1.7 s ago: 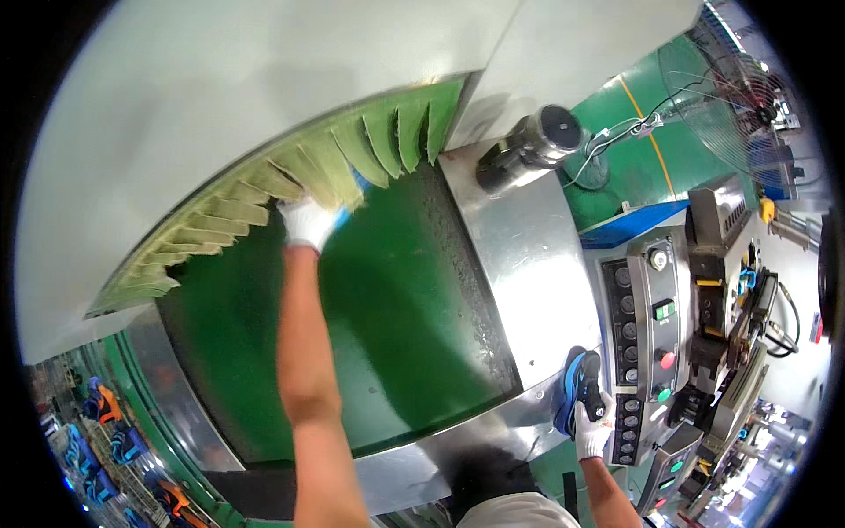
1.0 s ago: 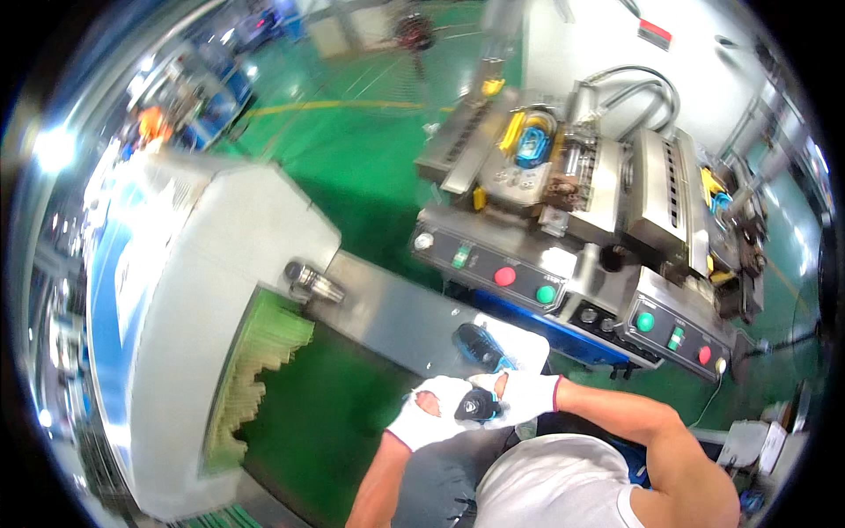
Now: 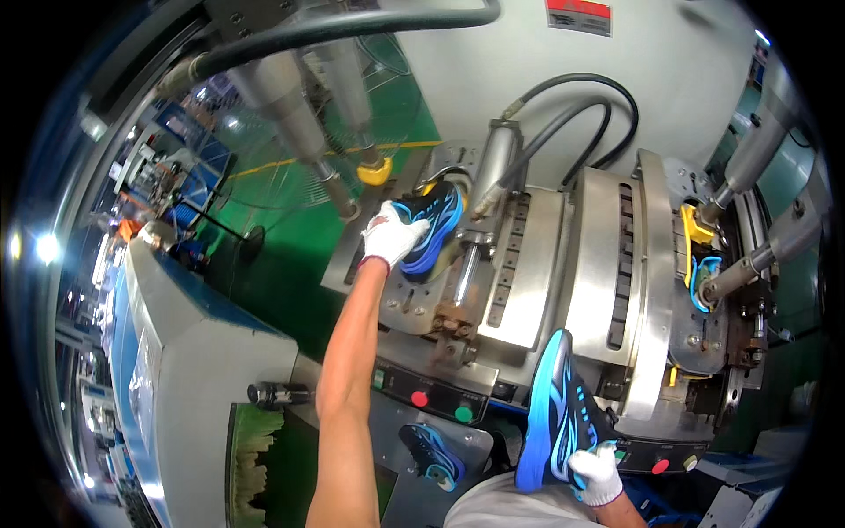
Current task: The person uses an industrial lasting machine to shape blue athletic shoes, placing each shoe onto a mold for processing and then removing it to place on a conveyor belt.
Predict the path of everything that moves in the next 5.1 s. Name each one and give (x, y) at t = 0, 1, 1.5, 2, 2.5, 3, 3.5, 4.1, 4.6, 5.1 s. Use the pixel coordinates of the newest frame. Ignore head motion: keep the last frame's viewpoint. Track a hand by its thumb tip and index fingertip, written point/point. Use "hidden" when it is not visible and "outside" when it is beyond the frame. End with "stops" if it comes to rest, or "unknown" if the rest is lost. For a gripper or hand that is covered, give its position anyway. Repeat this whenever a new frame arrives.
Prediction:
blue and black athletic shoe: (561, 412) (481, 224) (418, 237) stops
blue and black athletic shoe: (429, 227) (408, 477) (408, 472) stops
blue and black athletic shoe: (704, 282) (704, 282) (704, 282) (704, 282) (704, 282) (704, 282) (704, 282) (704, 282) (704, 282) (678, 292)
blue and black athletic shoe: hidden hidden hidden hidden hidden (272, 468) outside (318, 513) outside (686, 498)
left hand: (424, 226)/(392, 211) (434, 486)/(416, 491) (433, 478)/(419, 484) (397, 482)/(389, 470) (254, 471)/(255, 476) (268, 473)/(265, 474) (333, 525)/(314, 522) (328, 492)/(332, 487) outside/(498, 470) (672, 291)/(643, 265)
right hand: (571, 458)/(574, 411) (473, 215)/(473, 210) (413, 358)/(408, 309) (430, 461)/(420, 428) (353, 486)/(338, 468) (350, 489)/(342, 474) (362, 503)/(353, 484) (438, 518)/(439, 498) outside/(523, 495) (643, 520)/(644, 525)

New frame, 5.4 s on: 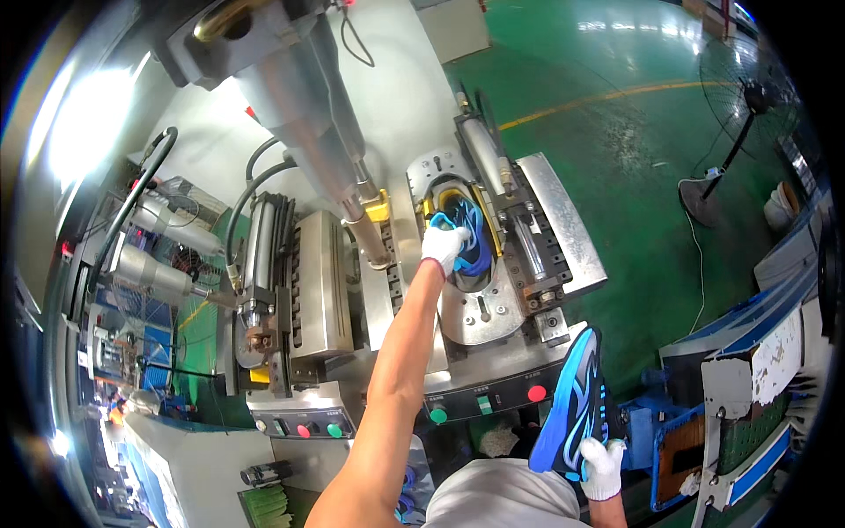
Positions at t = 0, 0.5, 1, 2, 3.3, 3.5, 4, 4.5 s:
blue and black athletic shoe: (465, 238) (386, 440) (380, 503) (386, 518) stops
blue and black athletic shoe: (576, 407) (471, 229) (514, 179) hidden (443, 214) stops
blue and black athletic shoe: hidden hidden hidden hidden outside outside (379, 447) (367, 441)
left hand: (470, 233)/(459, 229) (395, 470)/(385, 446) (400, 498)/(386, 510) (299, 524)/(286, 526) outside outside (341, 477)/(329, 472) (398, 479)/(388, 475)
right hand: (574, 456)/(591, 430) (474, 218)/(486, 215) (492, 183)/(499, 174) (553, 445)/(555, 414) outside/(348, 527) outside/(350, 526) (404, 464)/(388, 430) (392, 453)/(378, 434)

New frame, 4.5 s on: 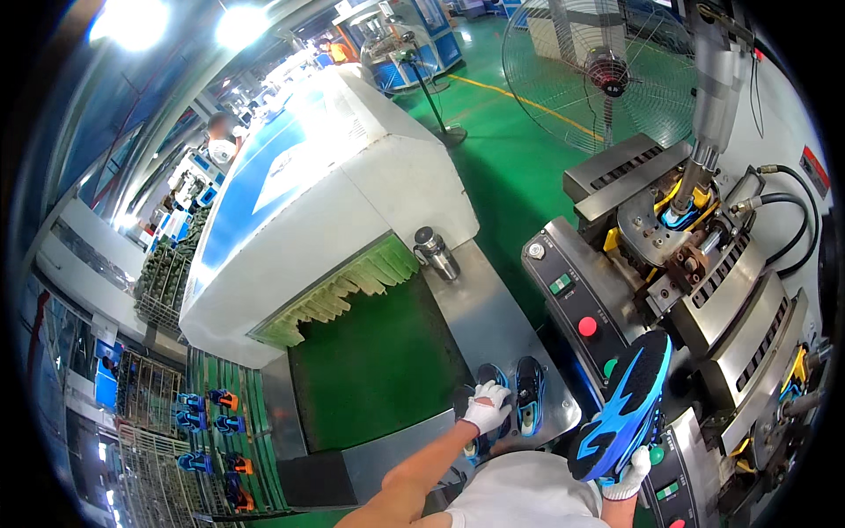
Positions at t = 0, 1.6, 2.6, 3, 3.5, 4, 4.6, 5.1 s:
blue and black athletic shoe: (681, 211) (681, 211) (681, 211) (668, 229) (576, 249) (409, 423) (435, 436) (424, 440)
blue and black athletic shoe: (623, 409) (683, 425) (713, 407) (695, 437) (696, 271) (670, 245) (654, 222) (654, 222)
left hand: (508, 407)/(507, 393) (545, 400)/(542, 386) (664, 256)/(666, 229) (669, 238)/(660, 213) (548, 272)/(532, 237) (404, 432)/(382, 428) (455, 452)/(427, 445) (433, 454)/(427, 452)
right hand: (639, 453)/(627, 413) (679, 487)/(685, 453) (671, 458)/(682, 416) (664, 464)/(668, 448) (691, 298)/(693, 286) (669, 233)/(673, 234) (620, 291)/(643, 249) (486, 432)/(491, 390)

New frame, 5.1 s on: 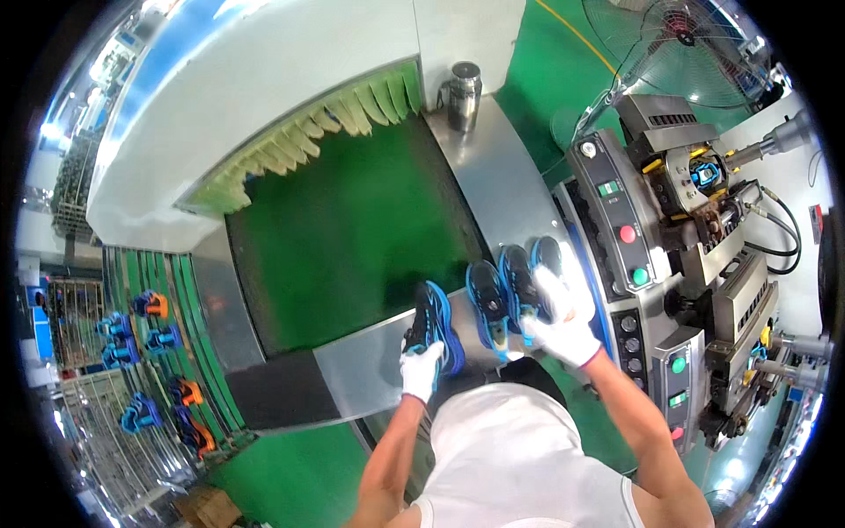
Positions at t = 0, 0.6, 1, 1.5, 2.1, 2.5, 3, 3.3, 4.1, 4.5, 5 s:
blue and black athletic shoe: (433, 330) (459, 307) (592, 401) outside hidden hidden hidden hidden hidden outside outside
blue and black athletic shoe: (488, 306) (505, 325) (592, 439) outside outside stops
blue and black athletic shoe: hidden hidden hidden hidden hidden (242, 187) (242, 187) (273, 207) (408, 290) (693, 400) (665, 468)
left hand: (441, 346)/(428, 343) (455, 340)/(433, 327) (549, 412)/(563, 384) outside (581, 480)/(586, 471) (376, 278)/(369, 266) (306, 203)/(299, 184) (253, 169)/(249, 171) (432, 303)/(431, 294) (684, 357)/(715, 344) (729, 353)/(730, 329)
right hand: (529, 324)/(539, 276) (506, 341)/(531, 321) (586, 452)/(594, 450) outside (591, 503)/(597, 498) (587, 409)/(602, 395) (561, 441)/(573, 443) (592, 458)/(593, 456) (473, 345)/(484, 304) (644, 396)/(642, 379) (642, 483)/(643, 475)

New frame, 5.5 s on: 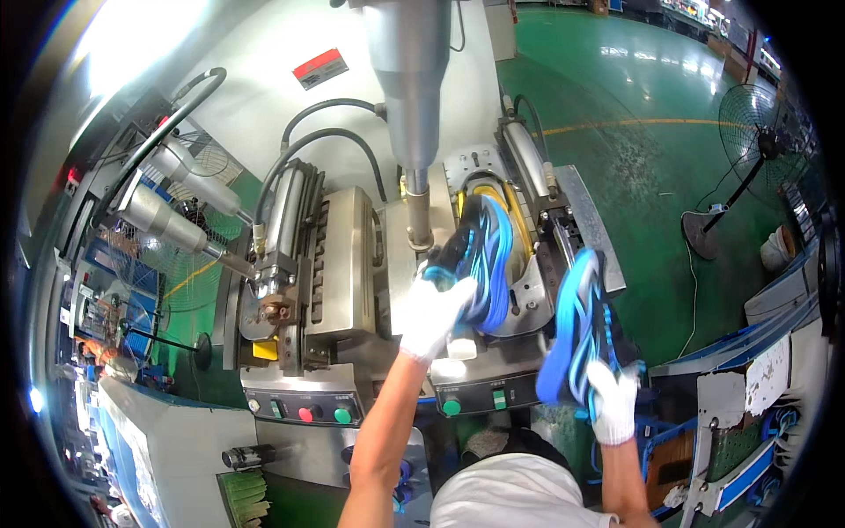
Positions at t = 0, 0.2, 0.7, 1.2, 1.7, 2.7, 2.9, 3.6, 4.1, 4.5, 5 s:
blue and black athletic shoe: (475, 261) (413, 394) outside (371, 505) stops
blue and black athletic shoe: (270, 289) (270, 289) (270, 289) (270, 289) (270, 289) (270, 289) (270, 289) (270, 289) (270, 289) (297, 273) (236, 382)
blue and black athletic shoe: (584, 330) (500, 237) (505, 221) (468, 217) stops
blue and black athletic shoe: hidden hidden hidden hidden (265, 510) outside outside (341, 435) (361, 383) (415, 391) (262, 332)
left hand: (470, 281)/(457, 260) (408, 437)/(384, 396) outside (399, 508)/(381, 504) (262, 507)/(259, 508) outside outside (299, 440)/(274, 424) (277, 344)/(263, 325) (308, 279)/(287, 273) (251, 401)/(228, 391)
right hand: (589, 368)/(595, 349) (508, 234)/(519, 220) (498, 216)/(504, 213) (478, 397)/(451, 366) (536, 453)/(540, 423) outside/(363, 512) outside/(333, 526) (398, 442)/(375, 416) (407, 418)/(398, 385) (448, 430)/(446, 400) (300, 333)/(303, 323)

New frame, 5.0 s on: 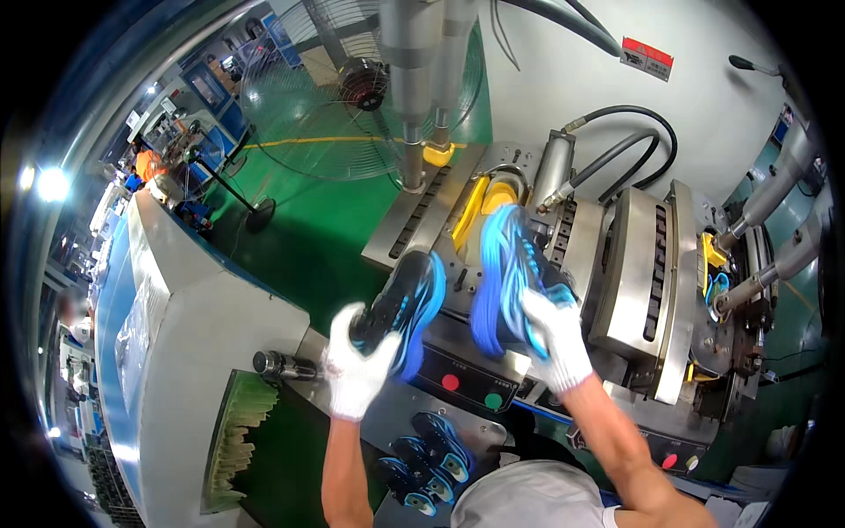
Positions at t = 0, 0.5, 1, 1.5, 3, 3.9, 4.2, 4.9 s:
blue and black athletic shoe: (405, 486) (405, 486) (405, 486) (405, 486) outside hidden hidden hidden
blue and black athletic shoe: (403, 312) (356, 514) (389, 518) (384, 508) outside hidden hidden hidden
blue and black athletic shoe: (515, 281) (493, 232) (498, 227) (466, 254) hidden hidden hidden hidden
left hand: (393, 339)/(362, 310) (361, 522)/(339, 523) (411, 521)/outside (411, 510)/(389, 519) outside/(548, 527) outside (470, 479)/(464, 468) (283, 483)/(269, 477)
right hand: (526, 298)/(528, 288) (488, 221)/(495, 219) (496, 207)/(505, 202) (468, 362)/(465, 316) outside unknown

